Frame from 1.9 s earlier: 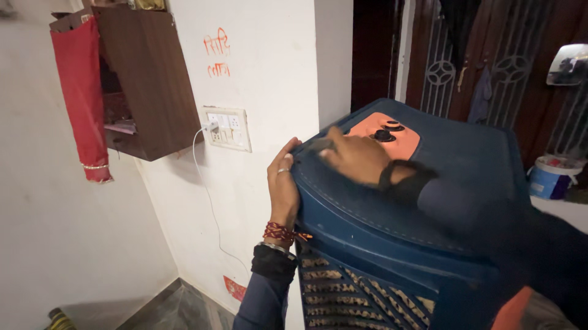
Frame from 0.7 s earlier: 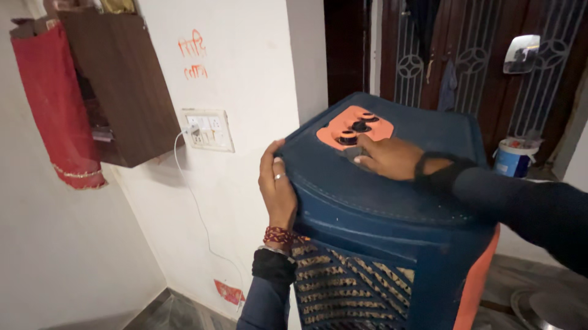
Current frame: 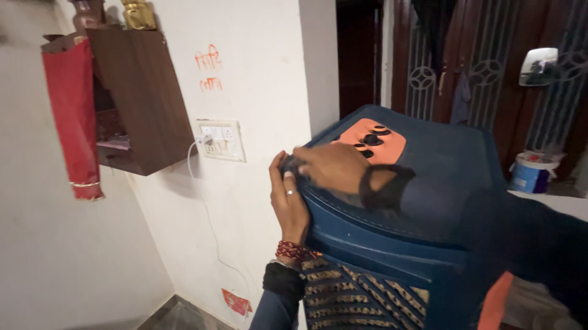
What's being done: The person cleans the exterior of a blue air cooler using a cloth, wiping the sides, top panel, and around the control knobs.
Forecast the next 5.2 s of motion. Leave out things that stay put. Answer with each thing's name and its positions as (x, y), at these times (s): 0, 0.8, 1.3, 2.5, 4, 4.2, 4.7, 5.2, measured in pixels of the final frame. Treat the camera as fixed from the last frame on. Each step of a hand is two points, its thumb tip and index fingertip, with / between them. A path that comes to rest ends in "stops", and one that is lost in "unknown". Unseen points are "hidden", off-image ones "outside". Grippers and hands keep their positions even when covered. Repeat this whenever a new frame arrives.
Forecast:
dark grey cloth: (294, 166) (328, 153) (322, 184) (393, 211) (433, 218) (446, 197) (445, 201) (439, 203)
left hand: (285, 175)/(283, 152) (284, 174)/(274, 149) (285, 176)/(279, 150) (349, 195)/(354, 163) (354, 192)/(366, 176) (354, 194)/(367, 175) (356, 199)/(373, 177) (359, 202)/(379, 183)
right hand: (305, 173)/(304, 162) (317, 145)/(319, 138) (329, 185)/(309, 176) (392, 226)/(367, 208) (462, 253)/(441, 243) (465, 213)/(451, 202) (463, 211)/(445, 200) (476, 225)/(450, 215)

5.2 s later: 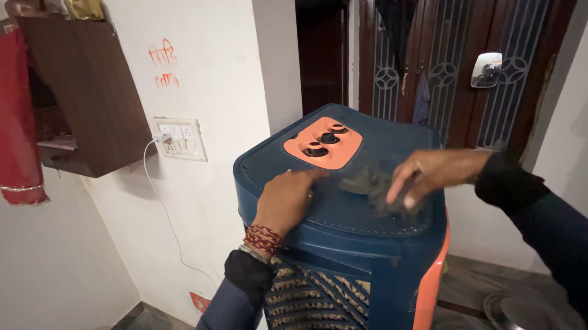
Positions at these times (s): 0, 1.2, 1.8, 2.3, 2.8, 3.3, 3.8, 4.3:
dark grey cloth: (379, 190) (398, 218) (383, 176) (394, 171) (400, 182) (391, 207) (384, 223) (406, 166)
left hand: (306, 190)/(325, 171) (327, 187)/(317, 183) (330, 193)/(329, 185) (331, 193)/(331, 184) (346, 157)/(342, 158) (362, 174)/(365, 166) (350, 164)/(354, 160) (345, 144)/(349, 139)
right hand: (408, 208)/(389, 200) (391, 233)/(381, 223) (390, 191)/(370, 176) (396, 188)/(378, 174) (404, 187)/(393, 193) (398, 214)/(366, 201) (413, 258)/(364, 245) (402, 187)/(388, 171)

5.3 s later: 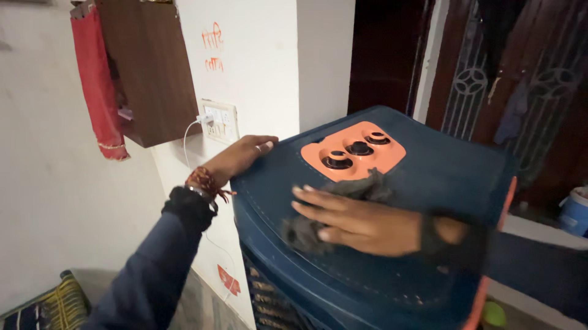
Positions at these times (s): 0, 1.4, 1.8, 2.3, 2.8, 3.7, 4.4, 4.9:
dark grey cloth: (335, 206) (283, 151) (338, 179) (353, 184) (382, 166) (362, 171) (352, 190) (402, 174)
left hand: (268, 148)/(272, 143) (266, 141)/(271, 152) (276, 147)/(274, 141) (287, 163)/(285, 152) (283, 159)/(279, 155) (281, 159)/(279, 157) (283, 162)/(289, 152) (294, 145)/(295, 143)
right hand: (321, 237)/(295, 210) (291, 154)/(276, 138) (358, 215)/(331, 194) (368, 210)/(363, 207) (382, 186)/(388, 183) (337, 148)/(341, 148) (356, 203)/(340, 187) (378, 162)/(369, 150)

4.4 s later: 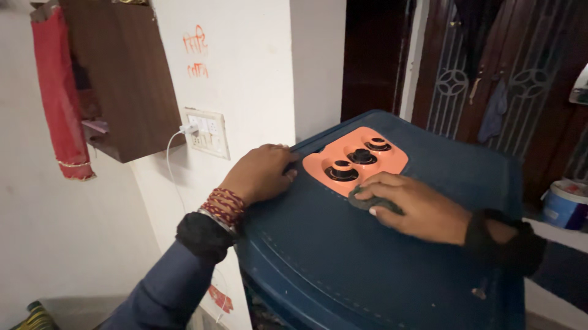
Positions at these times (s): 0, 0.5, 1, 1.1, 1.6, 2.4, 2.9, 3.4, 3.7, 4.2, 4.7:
dark grey cloth: (370, 201) (418, 180) (389, 180) (391, 171) (398, 182) (396, 172) (397, 176) (396, 176) (453, 157) (381, 158) (380, 165)
left hand: (292, 173)/(296, 161) (301, 153)/(301, 150) (323, 160)/(315, 155) (322, 159)/(318, 157) (334, 157)/(323, 162) (344, 151)/(344, 152) (347, 151)/(344, 154) (351, 148)/(348, 153) (351, 146)/(346, 149) (347, 149)/(343, 153) (344, 155)/(342, 158)
right hand: (375, 214)/(356, 198) (392, 168)/(381, 155) (362, 148)/(358, 143) (376, 142)/(374, 138) (372, 152)/(369, 146) (388, 142)/(385, 133) (392, 144)/(383, 136) (394, 151)/(383, 148) (437, 113)/(431, 116) (381, 164)/(369, 161) (379, 168)/(369, 166)

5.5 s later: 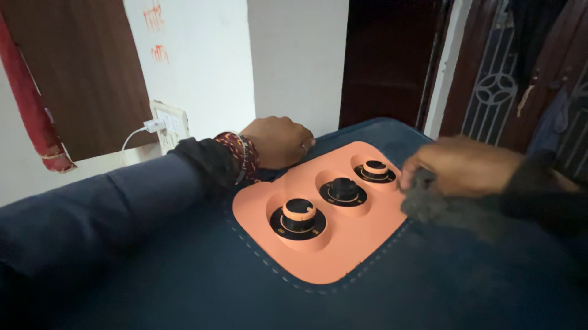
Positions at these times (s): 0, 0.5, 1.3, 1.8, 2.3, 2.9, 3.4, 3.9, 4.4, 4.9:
dark grey cloth: (439, 204) (386, 195) (350, 243) (470, 169) (362, 262) (371, 237) (409, 240) (385, 239) (393, 244) (348, 229)
left hand: (310, 142)/(305, 146) (311, 143)/(300, 150) (313, 141)/(302, 148) (310, 139)/(301, 146) (311, 143)/(311, 145) (315, 157)/(317, 153) (316, 154)/(321, 148) (307, 144)/(318, 136) (306, 142)/(315, 136) (312, 144)/(317, 140)
right hand: (440, 186)/(412, 182) (352, 180)/(333, 161) (374, 259)/(320, 248) (465, 170)/(438, 140) (359, 290)/(340, 273) (367, 251)/(337, 236) (383, 246)/(377, 238) (359, 255)/(352, 230) (348, 242)/(352, 233) (290, 205)/(291, 194)

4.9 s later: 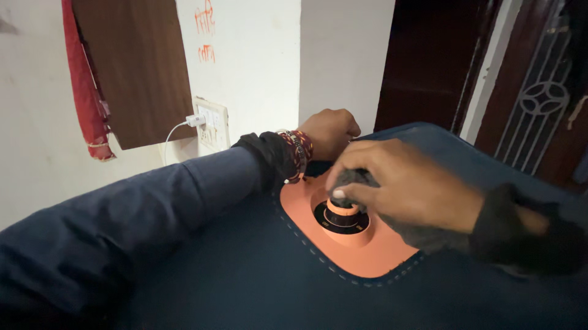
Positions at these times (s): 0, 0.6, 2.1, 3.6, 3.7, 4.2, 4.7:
dark grey cloth: (395, 220) (321, 202) (431, 230) (432, 211) (432, 211) (423, 223) (426, 226)
left hand: (350, 143)/(353, 140) (344, 142)/(355, 136) (345, 148)/(348, 146) (345, 144)/(350, 141) (341, 143)/(347, 142) (330, 141)/(342, 141) (336, 143)/(342, 137)
right hand: (337, 195)/(336, 186) (318, 219)/(303, 193) (377, 216)/(380, 218) (398, 157)/(383, 151) (395, 156)/(378, 148) (353, 176)/(354, 158) (366, 190)/(370, 183)

